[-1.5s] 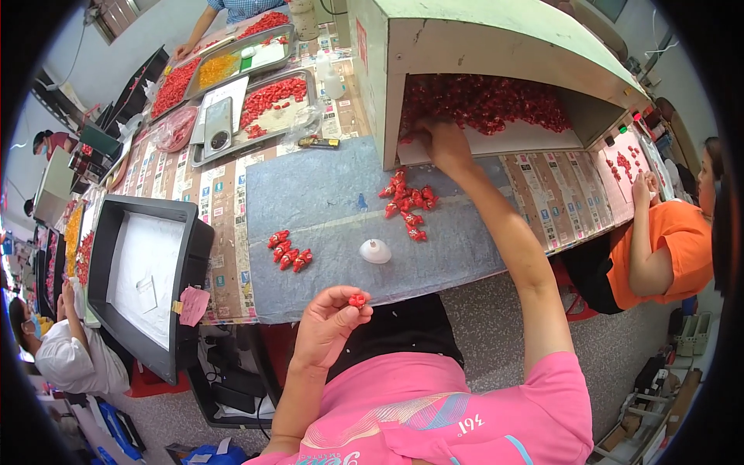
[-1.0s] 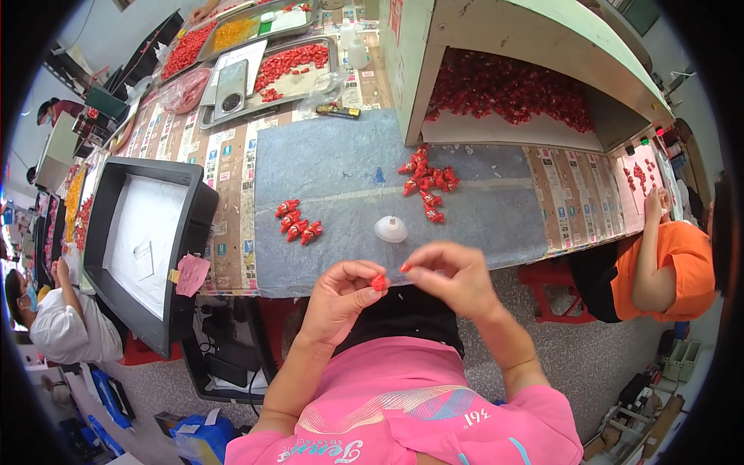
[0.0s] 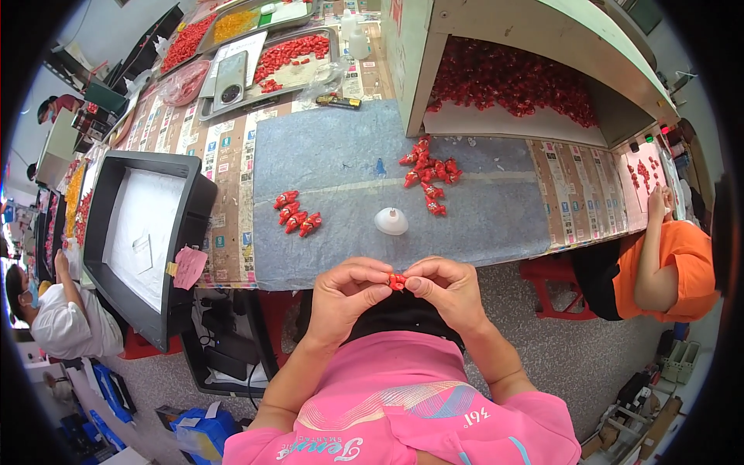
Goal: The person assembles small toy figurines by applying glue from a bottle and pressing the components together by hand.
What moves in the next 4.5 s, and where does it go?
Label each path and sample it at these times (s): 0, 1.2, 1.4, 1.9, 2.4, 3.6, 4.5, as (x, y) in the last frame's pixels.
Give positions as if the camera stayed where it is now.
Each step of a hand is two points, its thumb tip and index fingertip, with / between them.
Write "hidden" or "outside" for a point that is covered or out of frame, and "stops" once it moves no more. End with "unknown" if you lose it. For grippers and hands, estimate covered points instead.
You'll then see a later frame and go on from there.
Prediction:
left hand: (386, 292)/(385, 279) (380, 294)/(376, 279) (382, 296)/(377, 281) (380, 295)/(376, 280) (375, 295)/(371, 281) (378, 296)/(373, 282) (374, 284)/(371, 271)

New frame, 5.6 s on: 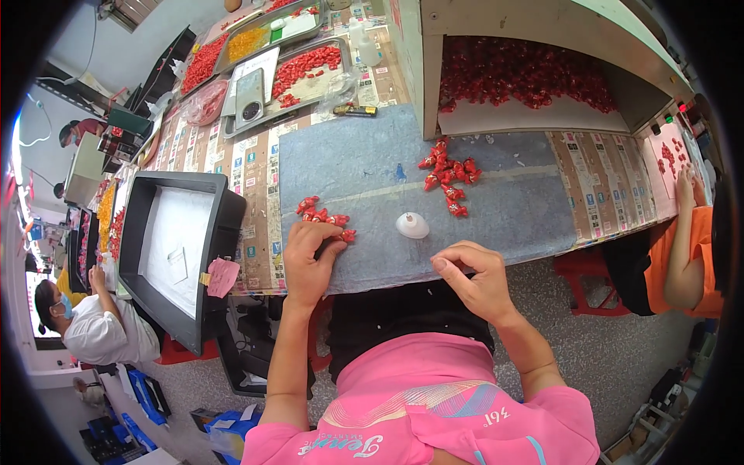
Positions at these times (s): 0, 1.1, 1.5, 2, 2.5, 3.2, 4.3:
red toy figurine: (345, 236) (335, 214) stops
red toy figurine: hidden (399, 293) (389, 294) (395, 295) (394, 294) (412, 299) (418, 302)
left hand: (340, 244)/(337, 231) (394, 299)/(394, 285) (382, 297)/(382, 282) (389, 299)/(388, 283) (386, 296)/(386, 281) (408, 303)/(407, 288) (412, 308)/(414, 293)
right hand: (441, 263)/(440, 260) (411, 290)/(415, 285) (442, 251)/(444, 245) (495, 120)/(490, 112) (482, 97)/(479, 93) (436, 298)/(430, 290) (435, 296)/(434, 297)

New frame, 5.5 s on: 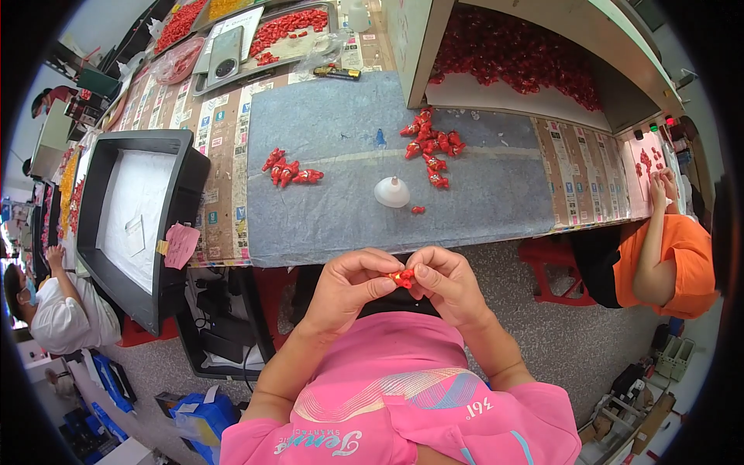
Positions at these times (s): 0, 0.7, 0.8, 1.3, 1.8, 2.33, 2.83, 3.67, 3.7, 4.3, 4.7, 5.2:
red toy figurine: (400, 279) (396, 279) (392, 279) (394, 280) (381, 273) (394, 277) (400, 280) stops
small red toy part: (408, 274) (453, 203) (454, 194) stops
small red toy part: hidden hidden hidden hidden (461, 91) (404, 275) (406, 278) (406, 280) (406, 280) hidden hidden hidden
right hand: (420, 267)/(411, 270) (458, 208)/(462, 202) (462, 198)/(465, 189) (454, 75)/(445, 65) (467, 95)/(465, 89) (415, 275)/(413, 262) (416, 282)/(424, 266) (417, 287)/(424, 273) (417, 288)/(423, 273) (416, 285)/(420, 279) (414, 285)/(416, 269) (411, 284)/(413, 277)

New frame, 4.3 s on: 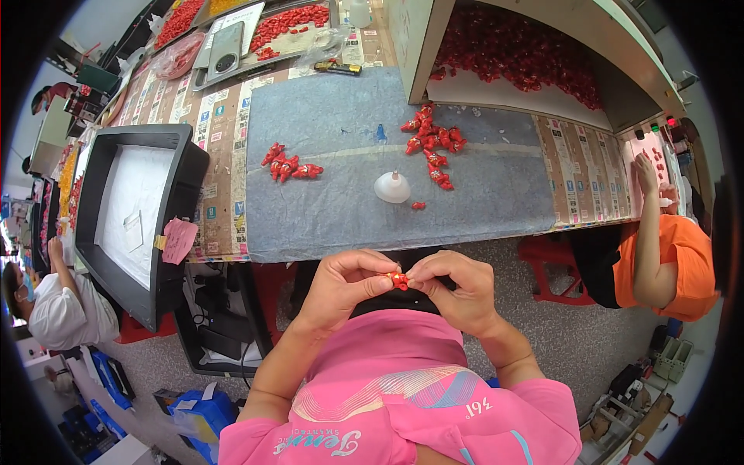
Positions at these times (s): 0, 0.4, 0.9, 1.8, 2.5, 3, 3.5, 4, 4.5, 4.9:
red toy figurine: (398, 280) (395, 277) (398, 279) (287, 191) stops
small red toy part: (418, 206) (418, 206) (418, 206) (418, 206) (418, 206) (418, 206) (418, 206) (428, 208) (436, 192) (438, 174)
left hand: (390, 284)/(391, 270) (386, 284)/(383, 269) (388, 285)/(392, 271) (282, 199)/(273, 187) (371, 250)/(371, 238) (371, 247)/(371, 238) (369, 246)/(370, 237) (370, 246)/(373, 239) (373, 249)/(372, 242) (373, 253)/(372, 245)
right hand: (415, 281)/(419, 275) (413, 281)/(415, 265) (410, 281)/(412, 273) (467, 203)/(468, 190) (452, 198)/(458, 188) (329, 54)/(322, 48) (429, 109)/(425, 104) (435, 214)/(435, 204) (440, 191)/(432, 195) (442, 168)/(430, 177)

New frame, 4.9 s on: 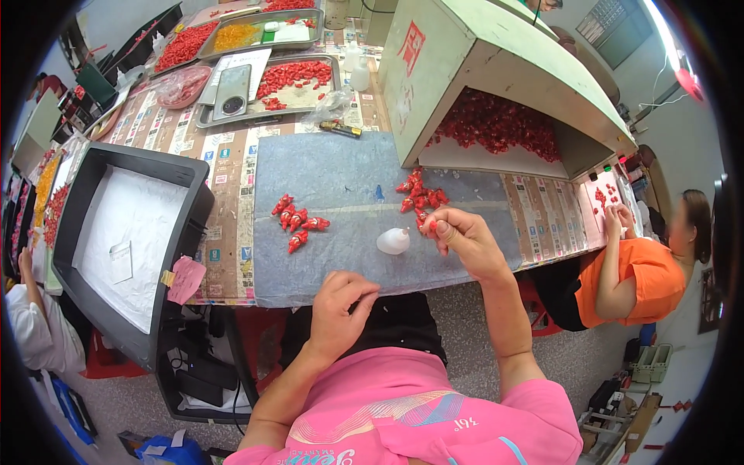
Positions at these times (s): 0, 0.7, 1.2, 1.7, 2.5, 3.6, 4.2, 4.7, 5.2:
white glue bottle: (393, 241) (393, 241) (393, 241) (393, 241) (393, 241) (393, 241) (445, 266) (445, 261) (442, 260)
red toy figurine: (442, 198) (442, 198) (442, 198) (442, 198) (428, 217) (354, 275) (366, 274) (372, 276) (374, 275)
small red toy part: (434, 228) (335, 119) hidden hidden hidden hidden hidden hidden hidden
left hand: (373, 297)/(374, 290) (374, 298)/(373, 292) (374, 300)/(376, 291) (368, 299)/(370, 292) (369, 297)/(371, 288) (352, 281)/(353, 259) (364, 285)/(366, 265) (367, 285)/(371, 267) (368, 284)/(373, 267)
right hand: (436, 223)/(425, 231) (344, 120)/(344, 116) (316, 95)/(316, 89) (464, 211)/(463, 202) (428, 230)/(430, 214) (387, 260)/(399, 227) (432, 280)/(438, 251) (441, 269)/(444, 250) (441, 266)/(439, 252)

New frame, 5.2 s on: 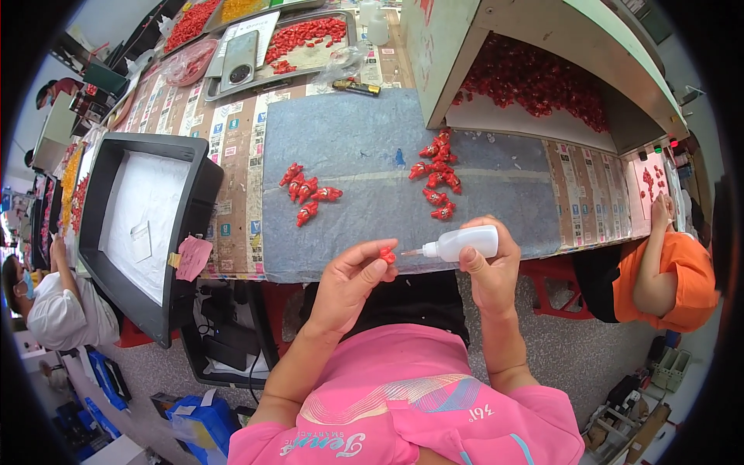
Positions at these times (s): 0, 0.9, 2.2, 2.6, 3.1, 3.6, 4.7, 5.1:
white glue bottle: (465, 243) (466, 249) (464, 253) (463, 248) (462, 237) (401, 221) stops
red toy figurine: (387, 255) (388, 257) (388, 261) (389, 259) (382, 259) (368, 260) (391, 271) (397, 272)
small red toy part: hidden hidden hidden hidden hidden hidden (452, 204) (410, 271)
left hand: (382, 263)/(391, 243) (386, 267)/(389, 248) (387, 269)/(390, 250) (389, 268)/(392, 249) (384, 272)/(382, 251) (370, 271)/(366, 252) (389, 282)/(388, 260) (396, 283)/(393, 263)
right hand: (462, 251)/(464, 232) (464, 255)/(467, 236) (460, 261)/(463, 241) (460, 256)/(463, 237) (456, 243)/(460, 225) (405, 241)/(415, 207) (462, 203)/(463, 192) (416, 279)/(425, 265)

